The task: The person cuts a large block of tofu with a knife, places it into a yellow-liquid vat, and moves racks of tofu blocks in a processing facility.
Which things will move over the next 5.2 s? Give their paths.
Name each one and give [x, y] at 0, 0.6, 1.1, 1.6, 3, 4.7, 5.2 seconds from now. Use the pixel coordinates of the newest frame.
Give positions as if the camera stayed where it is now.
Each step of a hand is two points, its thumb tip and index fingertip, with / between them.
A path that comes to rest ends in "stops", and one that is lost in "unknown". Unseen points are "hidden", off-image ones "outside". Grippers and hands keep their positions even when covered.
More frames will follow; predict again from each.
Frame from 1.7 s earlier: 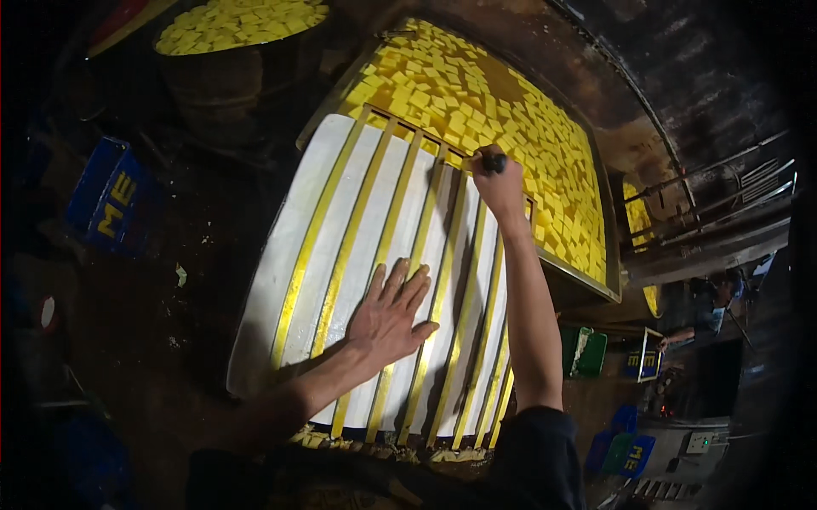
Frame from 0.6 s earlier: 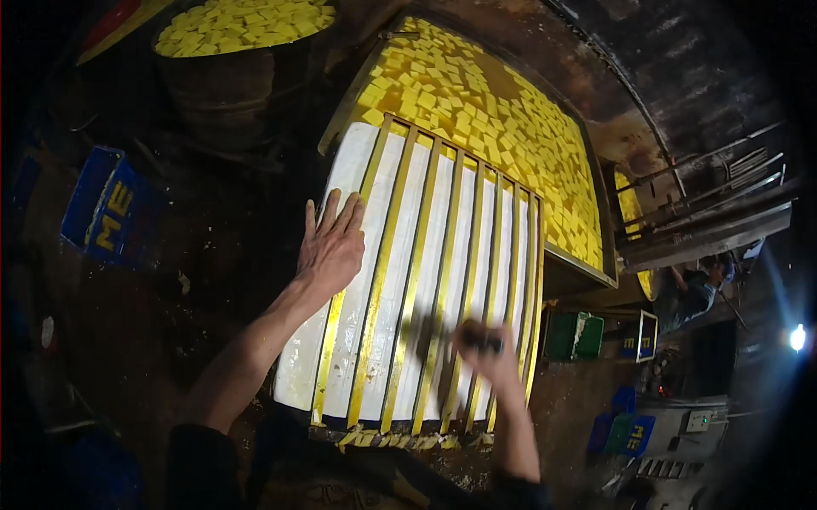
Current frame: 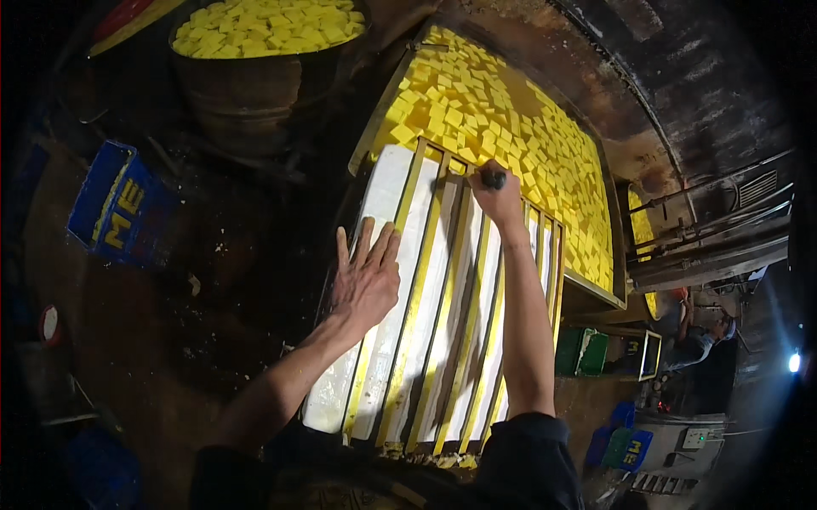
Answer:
black-handled knife: [486, 178] [454, 176] [411, 434] [435, 141] [529, 179] hidden [549, 383]
yellow slatted cutting guide: [460, 300] [460, 300] [460, 300] [460, 300] [461, 292] [440, 394] [533, 398]
left hand: [390, 268]/[388, 233] [385, 266]/[383, 231] [390, 261]/[387, 226] [398, 269]/[393, 234] [387, 455]/[391, 445] outside [466, 469]/[447, 456]
right hand: [470, 179]/[476, 181] [445, 180]/[451, 181] [402, 428]/[405, 424] [420, 140]/[425, 141] [520, 179]/[518, 179] [436, 389]/[449, 388] [545, 379]/[541, 382]

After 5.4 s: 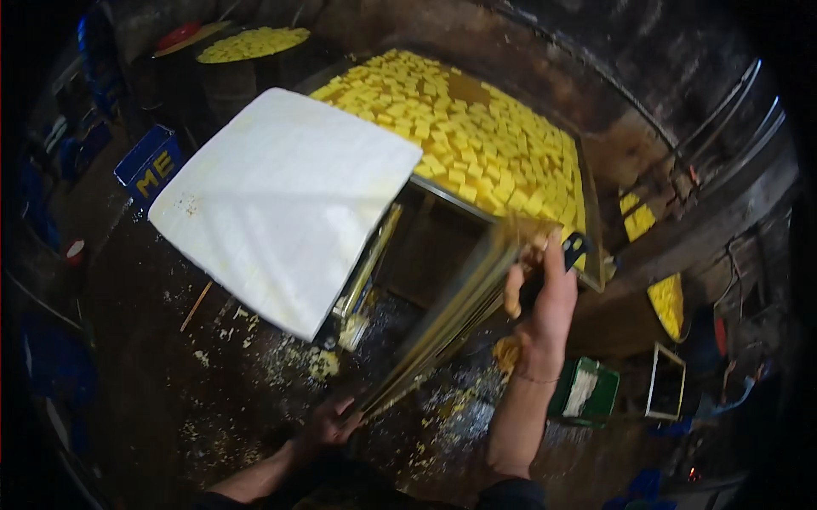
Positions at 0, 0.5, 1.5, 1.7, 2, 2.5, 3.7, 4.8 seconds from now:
black-handled knife: [551, 265] [493, 167] [409, 156] [405, 153] [405, 155] [410, 151] [411, 141] [273, 69]
yellow slatted cutting guide: [453, 319] [314, 146] [270, 204] [270, 200] [269, 204] [276, 198] [273, 215] [273, 198]
left hand: [362, 423]/[349, 390] [234, 243]/[235, 240] [222, 285]/[210, 290] [220, 277]/[208, 283] [220, 279]/[209, 286] [252, 300]/[234, 309] [326, 341]/[319, 348] [297, 174]/[259, 167]
right hand: [544, 233]/[516, 248] [484, 164]/[487, 168] [402, 166]/[401, 162] [401, 165]/[394, 160] [399, 165]/[397, 161] [400, 158]/[401, 160] [401, 150]/[399, 152] [270, 67]/[270, 69]

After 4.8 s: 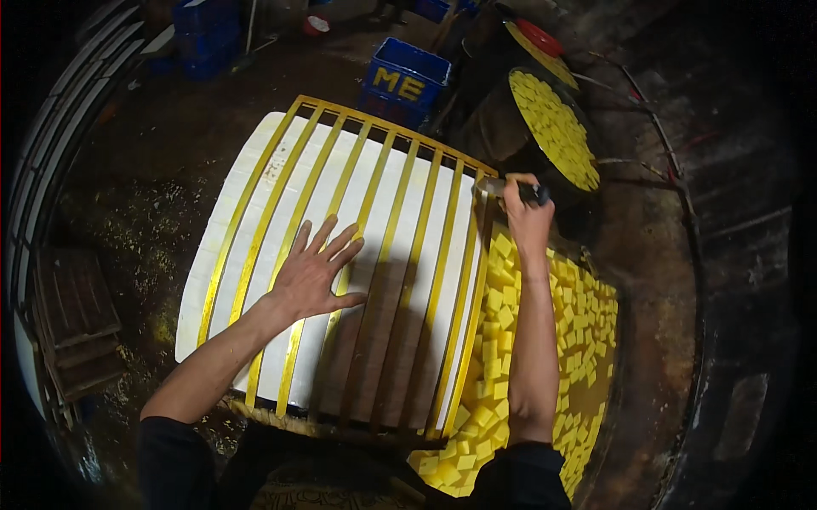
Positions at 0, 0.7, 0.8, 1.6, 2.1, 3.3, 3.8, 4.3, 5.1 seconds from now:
black-handled knife: [513, 191] [497, 382] [502, 314] [459, 278] [391, 426] [394, 159] [358, 136] [295, 405] [250, 396]
left hand: [365, 297]/[361, 241] [359, 292]/[362, 235] [361, 296]/[362, 237] [365, 296]/[360, 241] [364, 293]/[359, 238] [264, 201]/[267, 172] [262, 200]/[264, 172] [268, 197]/[270, 168] [270, 201]/[274, 173]
right hand: [512, 186]/[513, 186] [496, 372]/[495, 375] [496, 311]/[496, 316] [445, 273]/[448, 274] [419, 392]/[419, 387] [382, 165]/[391, 172] [347, 139]/[355, 146] [286, 397]/[295, 395] [241, 394]/[252, 386]

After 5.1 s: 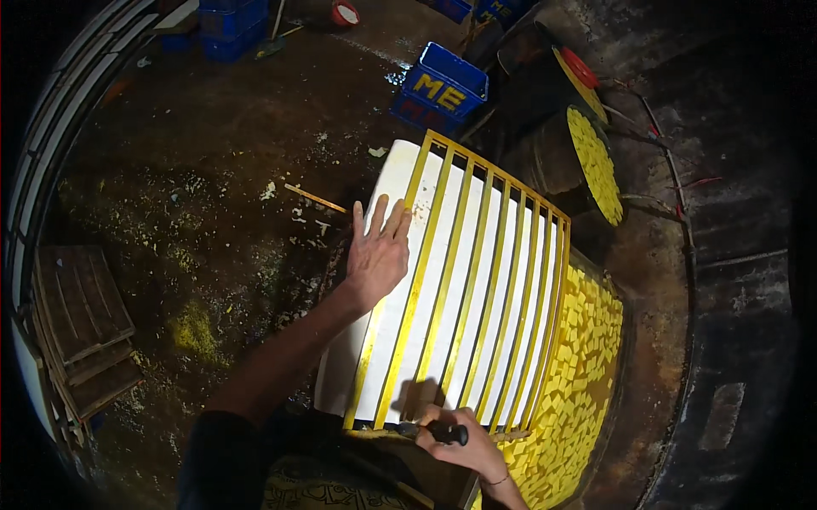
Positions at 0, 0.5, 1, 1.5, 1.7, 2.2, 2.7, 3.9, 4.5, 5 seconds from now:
black-handled knife: [431, 432] [468, 176] [467, 249] [415, 213] [382, 361] [381, 473] hidden hidden hidden hidden
yellow slatted cutting guide: [466, 284] [466, 284] [466, 284] [466, 284] [466, 284] [466, 284] [457, 315] [316, 433] [351, 395] [351, 395]
small white tofu cube: hidden hidden hidden hidden hidden hidden hidden [334, 398] [334, 398] [339, 414]
left hand: [403, 243]/[405, 213] [408, 247]/[408, 217] [401, 243]/[401, 214] [391, 287]/[374, 239] [354, 374]/[321, 309] [368, 348]/[360, 286] [424, 254]/[435, 234] [272, 431]/[296, 420] [262, 218]/[269, 221] [347, 167]/[348, 171]
right hand: [423, 433]/[429, 423] [454, 178]/[462, 181] [451, 248]/[456, 253] [402, 211]/[417, 213] [374, 360]/[387, 364] [363, 461]/[367, 457] [325, 419]/[329, 418] [315, 436]/[324, 439] [321, 430]/[330, 432] [336, 417]/[342, 432]

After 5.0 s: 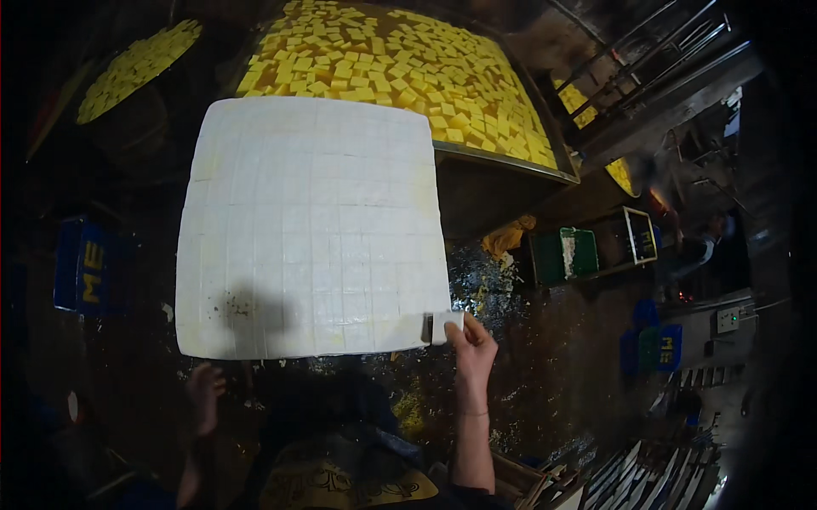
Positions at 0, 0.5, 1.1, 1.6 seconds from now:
large white tofu slab on a board: [315, 223] [302, 219] [334, 130] [366, 110]
small white tofu cube: [447, 328] [417, 290] [441, 158] [455, 125]
left hand: [209, 371]/[210, 365] [176, 326]/[189, 310] [196, 185]/[219, 174] [228, 130]/[247, 128]
right hand: [447, 323]/[457, 309] [431, 323]/[424, 310] [458, 216]/[448, 200] [461, 168]/[461, 166]

